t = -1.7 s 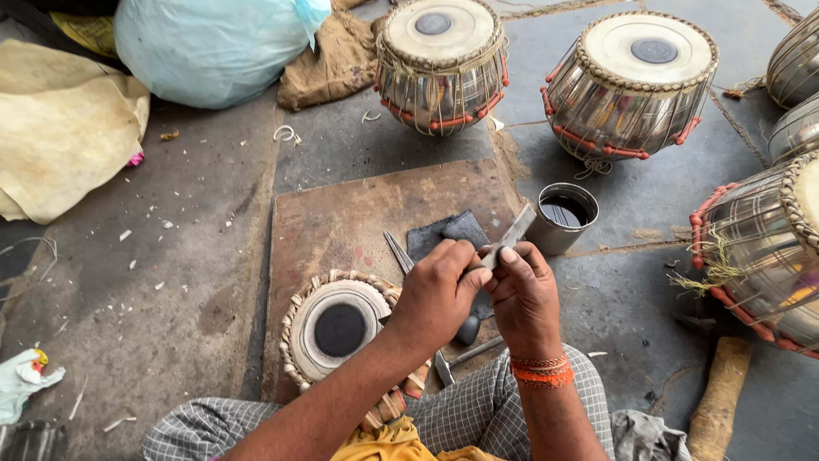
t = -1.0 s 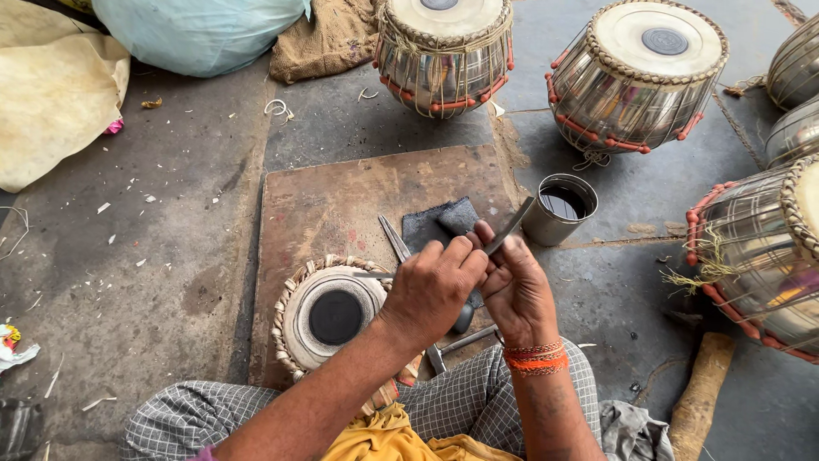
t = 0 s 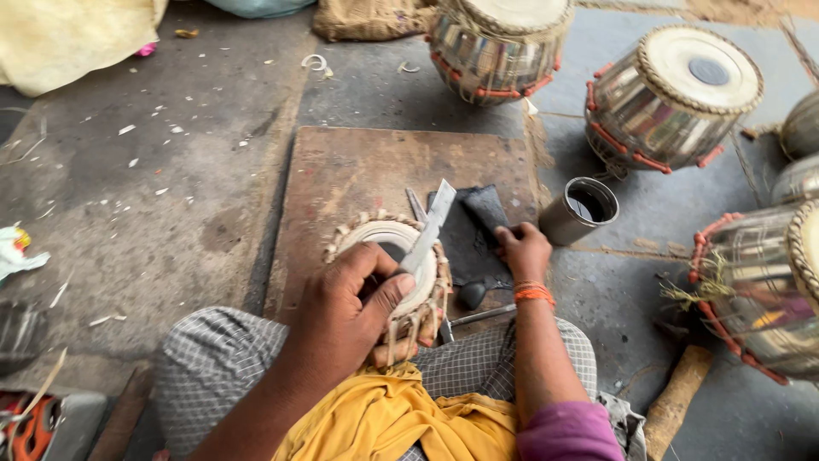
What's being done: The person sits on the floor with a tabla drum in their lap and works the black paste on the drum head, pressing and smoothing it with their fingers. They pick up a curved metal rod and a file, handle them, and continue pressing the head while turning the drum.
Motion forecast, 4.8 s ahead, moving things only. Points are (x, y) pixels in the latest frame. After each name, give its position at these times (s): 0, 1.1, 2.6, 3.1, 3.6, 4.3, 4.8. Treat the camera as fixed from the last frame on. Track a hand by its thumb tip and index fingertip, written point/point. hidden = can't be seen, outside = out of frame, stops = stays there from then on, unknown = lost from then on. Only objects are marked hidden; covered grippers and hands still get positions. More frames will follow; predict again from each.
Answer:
curved flat metal strip: (424, 241) (395, 318) (400, 287) (468, 258) (496, 251) (312, 179) (319, 197)
left hand: (409, 283)/(392, 286) (361, 353)/(364, 331) (337, 322)/(359, 292) (426, 332)/(428, 316) (442, 328)/(441, 307) (303, 219)/(301, 213) (319, 233)/(310, 227)
right hand: (498, 234)/(503, 232) (471, 334)/(461, 305) (470, 336)/(467, 305) (471, 300)/(470, 294) (495, 279)/(489, 274) (491, 248)/(491, 243) (505, 244)/(519, 234)

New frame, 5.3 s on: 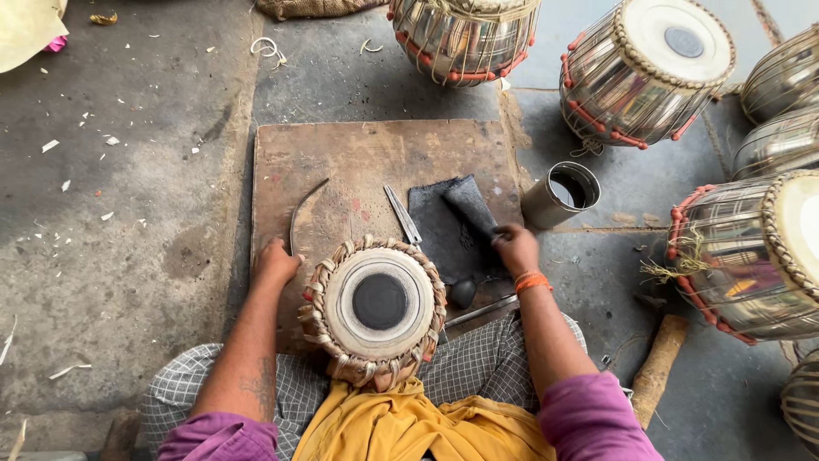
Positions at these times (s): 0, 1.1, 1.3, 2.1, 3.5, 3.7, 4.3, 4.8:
small tabla drum with leather lacing: (379, 302) (381, 304) (377, 303) (362, 302) (366, 306) (370, 303) (362, 302) (362, 305)
left hand: (306, 250)/(282, 231) (392, 242)/(403, 229) (394, 241)/(406, 236) (400, 236)/(406, 235) (405, 241)/(415, 235) (404, 238)/(414, 238) (399, 241)/(412, 228) (388, 240)/(400, 232)
right hand: (485, 237)/(487, 225) (502, 258)/(489, 247) (451, 350)/(438, 282) (404, 366)/(398, 297) (405, 365)/(401, 299) (411, 376)/(413, 301) (396, 394)/(388, 319) (394, 378)/(396, 303)

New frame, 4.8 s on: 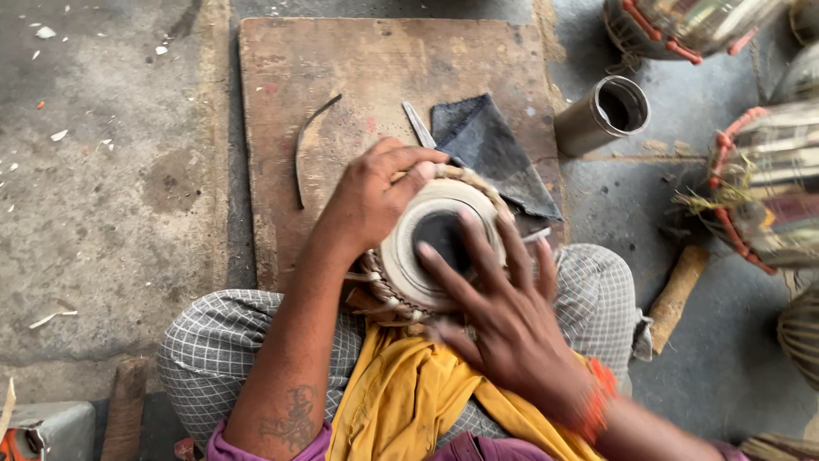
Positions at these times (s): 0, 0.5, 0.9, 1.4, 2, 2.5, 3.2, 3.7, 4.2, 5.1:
left hand: (425, 169)/(436, 159) (437, 175)/(447, 156) (434, 170)/(441, 160) (437, 173)/(444, 151) (412, 166)/(399, 151) (427, 167)/(419, 169) (425, 165)/(428, 156) (419, 167)/(419, 166) (426, 167)/(434, 154) (416, 163)/(425, 152)
right hand: (442, 320)/(440, 241) (441, 332)/(429, 253) (447, 323)/(445, 245) (437, 334)/(431, 249) (443, 326)/(446, 243) (443, 326)/(445, 244) (451, 308)/(449, 232) (440, 318)/(443, 239) (439, 332)/(430, 249) (436, 300)/(445, 228)

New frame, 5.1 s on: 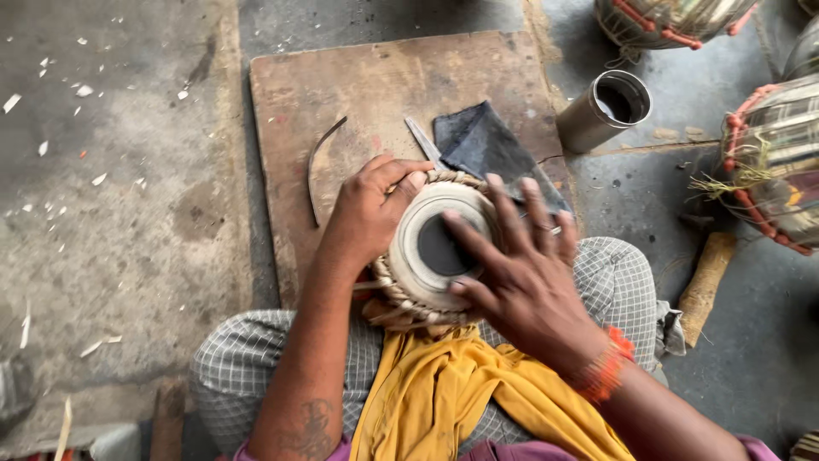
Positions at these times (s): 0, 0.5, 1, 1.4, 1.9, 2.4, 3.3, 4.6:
left hand: (420, 174)/(428, 162) (428, 179)/(427, 158) (428, 180)/(436, 176) (427, 181)/(433, 178) (409, 187)/(388, 189) (434, 182)/(439, 170) (421, 180)/(421, 174) (433, 186)/(441, 171)
right hand: (450, 304)/(453, 234) (461, 311)/(447, 247) (459, 336)/(450, 256) (452, 329)/(447, 254) (466, 295)/(459, 232) (465, 302)/(453, 240) (467, 300)/(462, 233) (453, 337)/(446, 259)

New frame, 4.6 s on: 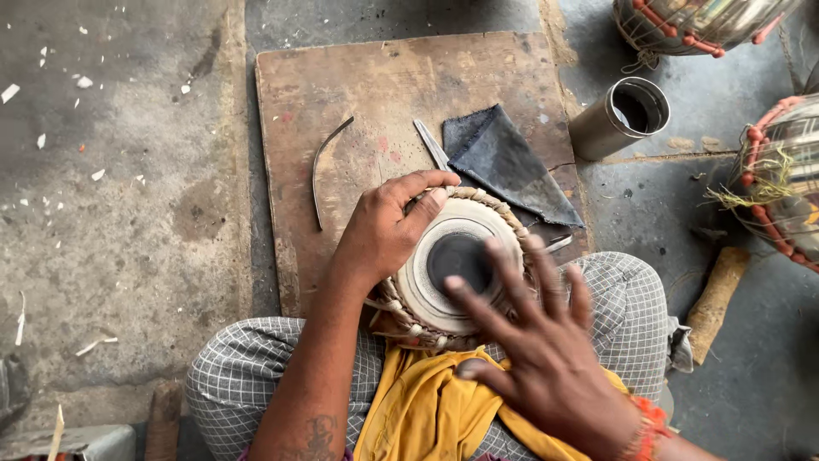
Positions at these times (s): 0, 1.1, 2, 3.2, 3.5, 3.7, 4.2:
left hand: (441, 193)/(451, 177) (437, 187)/(442, 178) (436, 191)/(442, 163) (433, 185)/(439, 162) (431, 185)/(435, 174) (423, 188)/(425, 182) (431, 187)/(442, 173)
right hand: (457, 352)/(453, 271) (472, 332)/(466, 252) (462, 348)/(449, 270) (466, 349)/(445, 271) (471, 324)/(466, 245) (455, 333)/(452, 255) (456, 330)/(449, 253)

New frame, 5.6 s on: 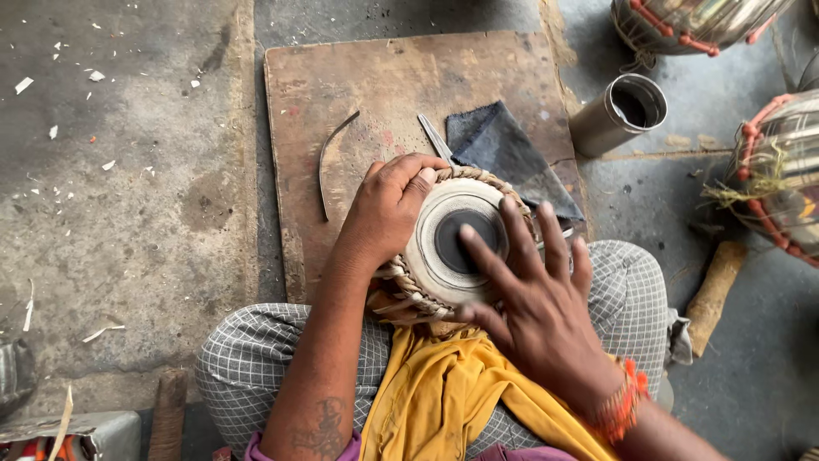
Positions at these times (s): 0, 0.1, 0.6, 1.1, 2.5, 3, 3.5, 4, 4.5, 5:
left hand: (432, 172)/(442, 166) (426, 174)/(438, 170) (406, 178)/(412, 172) (427, 171)/(434, 166) (427, 175)/(437, 170) (427, 176)/(436, 172) (440, 178)/(450, 165) (441, 175)/(450, 165) (434, 173)/(442, 166) (418, 173)/(418, 166)
right hand: (455, 303)/(459, 229) (450, 308)/(454, 232) (460, 301)/(461, 229) (475, 310)/(477, 231) (470, 323)/(452, 244) (473, 333)/(458, 251) (470, 324)/(453, 250) (469, 317)/(462, 243) (460, 327)/(456, 244) (463, 303)/(462, 232)

